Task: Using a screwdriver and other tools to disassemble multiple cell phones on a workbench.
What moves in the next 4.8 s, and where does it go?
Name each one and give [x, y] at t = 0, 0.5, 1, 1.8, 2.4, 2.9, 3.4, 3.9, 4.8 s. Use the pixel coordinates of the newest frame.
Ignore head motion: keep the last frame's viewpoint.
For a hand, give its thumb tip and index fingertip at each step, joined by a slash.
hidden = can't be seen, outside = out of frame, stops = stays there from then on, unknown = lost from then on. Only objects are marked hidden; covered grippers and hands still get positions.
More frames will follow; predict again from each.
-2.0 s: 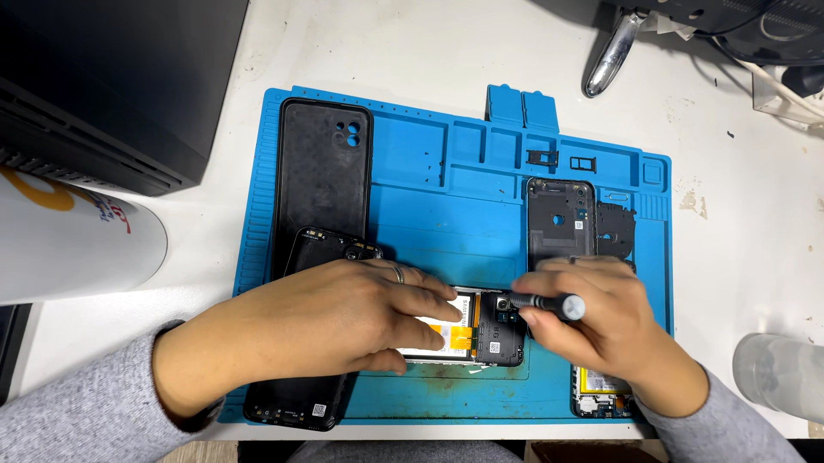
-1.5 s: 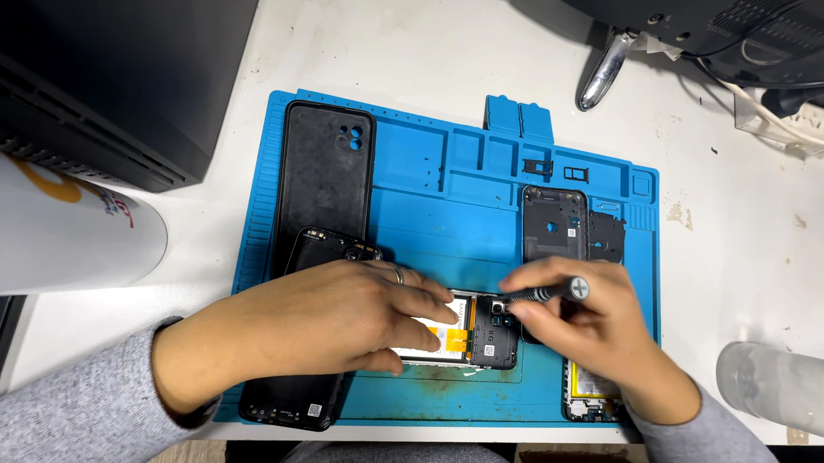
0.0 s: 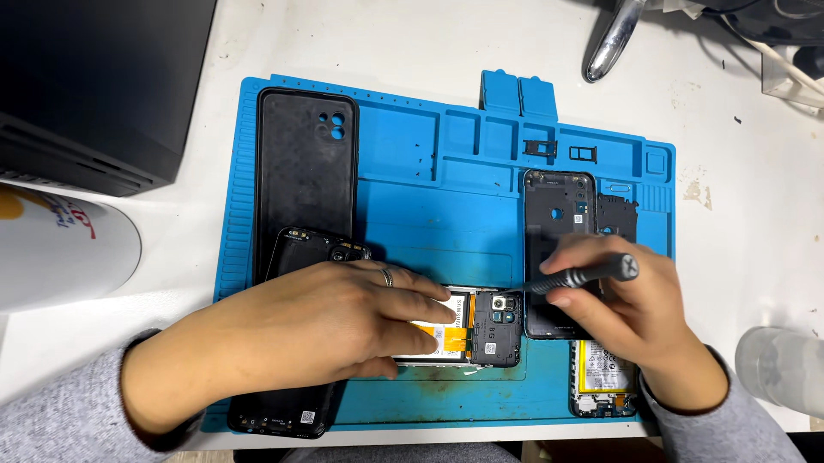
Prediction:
black precision screwdriver: [573, 277] [561, 279] [558, 288] [548, 306] [576, 283] [566, 273] [552, 280] [548, 291] [542, 282]
right hand: [555, 291]/[552, 268] [542, 294]/[540, 274] [542, 302]/[536, 280] [526, 314]/[525, 294] [535, 281]/[577, 299] [546, 288]/[542, 270] [536, 292]/[542, 282] [525, 301]/[527, 280] [507, 288]/[492, 278]

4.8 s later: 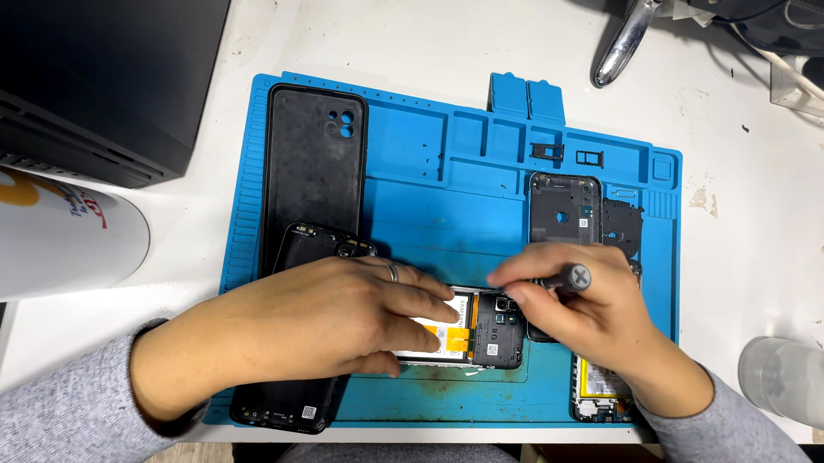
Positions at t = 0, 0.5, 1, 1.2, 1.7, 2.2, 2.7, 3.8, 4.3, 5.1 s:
black precision screwdriver: [546, 282] [528, 285] [524, 295] [541, 284] [528, 291] [548, 283] [522, 292] [547, 279] [544, 279] [545, 286]
right hand: [512, 287]/[497, 276] [501, 296]/[516, 275] [508, 314]/[521, 287] [512, 287]/[515, 254] [502, 305]/[536, 293] [509, 283]/[518, 257] [504, 303]/[508, 284] [564, 274]/[533, 264] [548, 282]/[528, 269] [546, 290]/[527, 277]

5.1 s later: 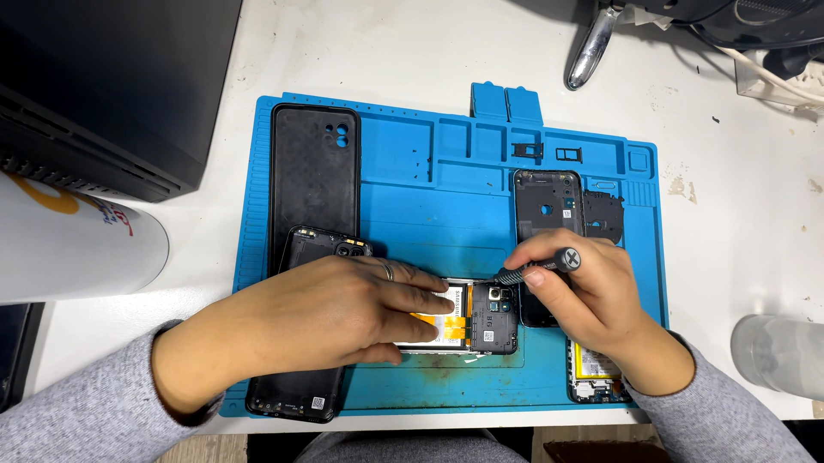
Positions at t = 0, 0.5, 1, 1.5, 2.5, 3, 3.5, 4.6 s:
black precision screwdriver: [530, 269] [537, 268] [533, 269] [545, 278] [538, 276] [541, 275] [543, 271] [542, 288]
black phone back cover with camera lenses: [309, 324] [309, 324] [309, 324] [309, 324] [346, 308] [389, 176] [320, 172] [321, 190]
left hand: [398, 363]/[436, 332] [396, 342]/[435, 329] [405, 353]/[432, 338] [415, 370]/[443, 337] [301, 220]/[300, 222] [360, 63]/[347, 70] [257, 86]/[274, 83] [434, 355]/[443, 337]
right hand: [530, 271]/[513, 262] [526, 274]/[516, 265] [519, 284]/[512, 262] [537, 293]/[527, 269] [534, 296]/[526, 268] [535, 294]/[529, 268] [535, 290]/[529, 265] [534, 307]/[521, 276]

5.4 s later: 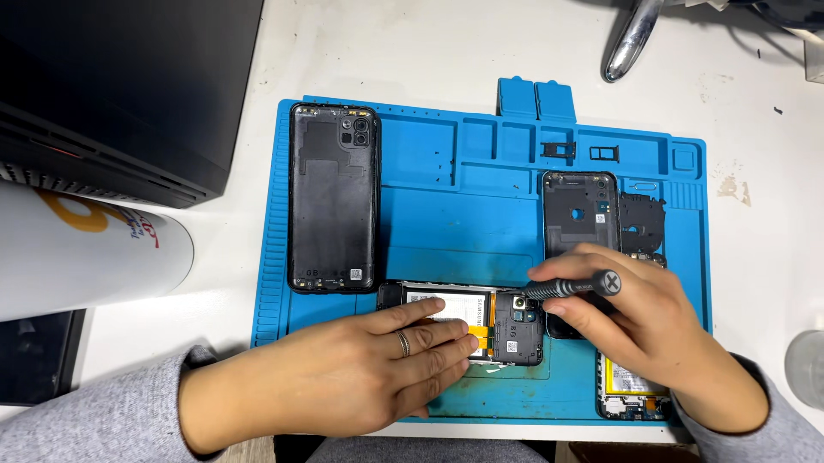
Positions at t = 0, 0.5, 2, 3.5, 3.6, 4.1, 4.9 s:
black precision screwdriver: [564, 287] [547, 296] [529, 294] [549, 288] [546, 292] [544, 276] [546, 276]
left hand: [439, 404]/[468, 360] [432, 385]/[468, 363] stops
right hand: [556, 303]/[542, 273] [532, 314]/[533, 285] [524, 306]/[520, 279] [541, 296]/[513, 291] [554, 300]/[513, 287] [517, 282]/[493, 256] [513, 284]/[500, 262]

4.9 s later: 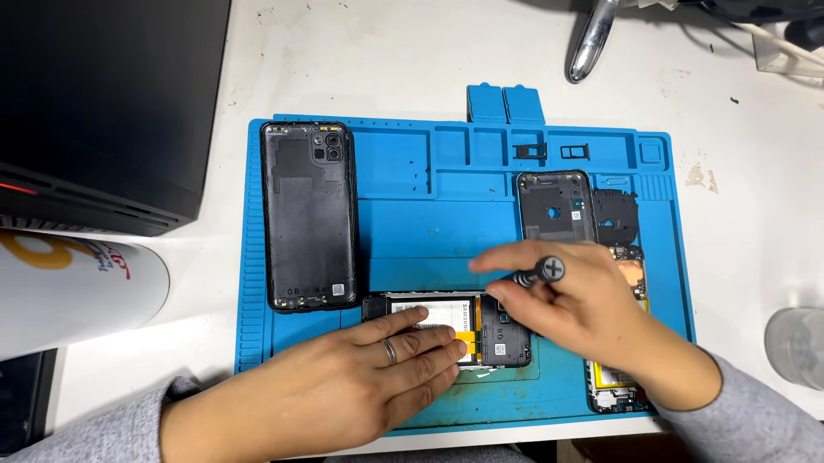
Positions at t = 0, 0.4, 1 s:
right hand: [495, 287]/[480, 265] [523, 292]/[505, 280] [525, 303]/[495, 294]

